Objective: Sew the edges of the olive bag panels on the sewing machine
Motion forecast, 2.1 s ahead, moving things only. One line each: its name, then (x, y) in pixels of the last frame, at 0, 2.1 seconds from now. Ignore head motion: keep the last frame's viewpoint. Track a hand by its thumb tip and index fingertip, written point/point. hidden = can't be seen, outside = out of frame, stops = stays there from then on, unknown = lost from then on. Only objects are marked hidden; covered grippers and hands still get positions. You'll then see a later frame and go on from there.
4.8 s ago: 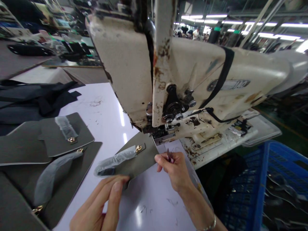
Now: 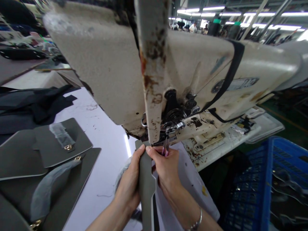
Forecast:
olive bag panel with plastic-wrapped handle: (146, 180) (153, 182)
pink thread snips: (165, 150) (173, 157)
right hand: (148, 147)/(147, 153) (154, 160)/(154, 160)

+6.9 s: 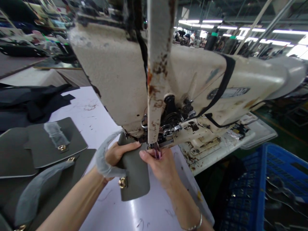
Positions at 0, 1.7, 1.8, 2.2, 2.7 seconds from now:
olive bag panel with plastic-wrapped handle: (132, 166) (136, 157) (136, 157) (137, 157) (137, 155)
pink thread snips: (157, 151) (165, 155) (167, 150) (170, 142) (170, 141)
right hand: (141, 152)/(144, 162) (150, 155)/(153, 165) (151, 154)/(155, 164) (154, 148)/(158, 156) (156, 147)/(160, 154)

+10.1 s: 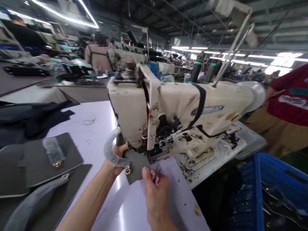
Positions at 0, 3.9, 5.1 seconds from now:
olive bag panel with plastic-wrapped handle: (131, 158) (113, 189) (108, 181)
pink thread snips: (155, 176) (160, 163) (162, 171)
left hand: (135, 141)/(138, 140) (135, 175)/(133, 154) unknown
right hand: (145, 167)/(149, 184) (147, 165)/(151, 176) (148, 169)/(150, 182)

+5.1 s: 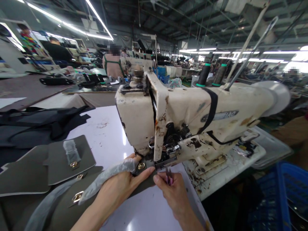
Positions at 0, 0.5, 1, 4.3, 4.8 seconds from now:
olive bag panel with plastic-wrapped handle: (116, 186) (118, 185) (112, 182) hidden (135, 136)
pink thread snips: (169, 178) (169, 177) (164, 173) hidden hidden
right hand: (155, 176)/(157, 190) (154, 172)/(149, 183) (153, 163)/(147, 178) unknown

